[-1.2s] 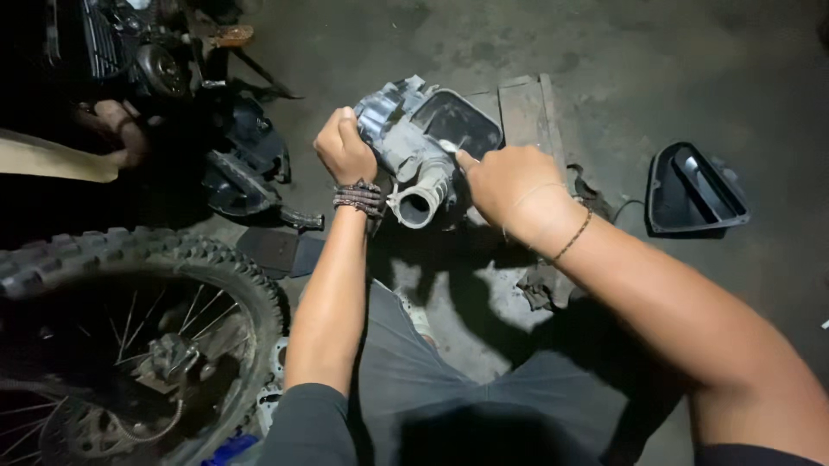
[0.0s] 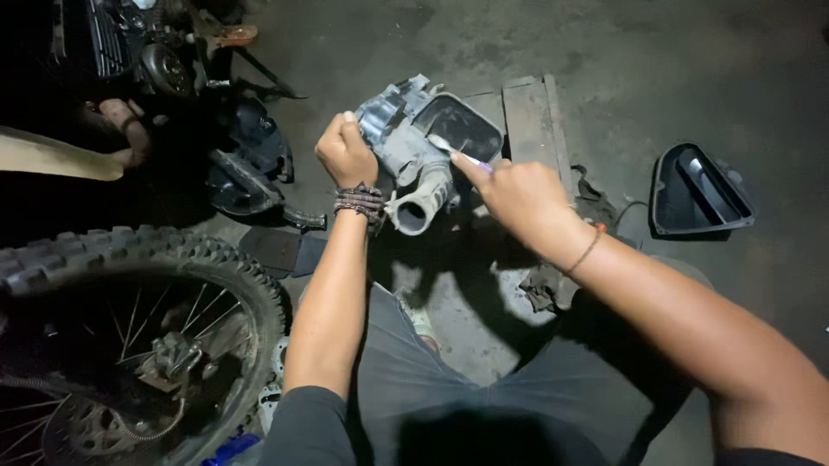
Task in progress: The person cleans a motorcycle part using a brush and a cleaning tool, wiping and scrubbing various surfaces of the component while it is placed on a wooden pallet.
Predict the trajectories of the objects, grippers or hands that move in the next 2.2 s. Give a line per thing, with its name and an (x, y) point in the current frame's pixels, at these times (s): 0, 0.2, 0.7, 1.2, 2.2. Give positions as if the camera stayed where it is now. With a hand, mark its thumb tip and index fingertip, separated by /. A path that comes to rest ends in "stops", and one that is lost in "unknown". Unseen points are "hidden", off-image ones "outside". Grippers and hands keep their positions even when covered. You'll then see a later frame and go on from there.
right hand: (499, 180)/(465, 155) (503, 185)/(468, 160) (498, 176)/(458, 148) (490, 193)/(460, 165) (479, 196)/(453, 163)

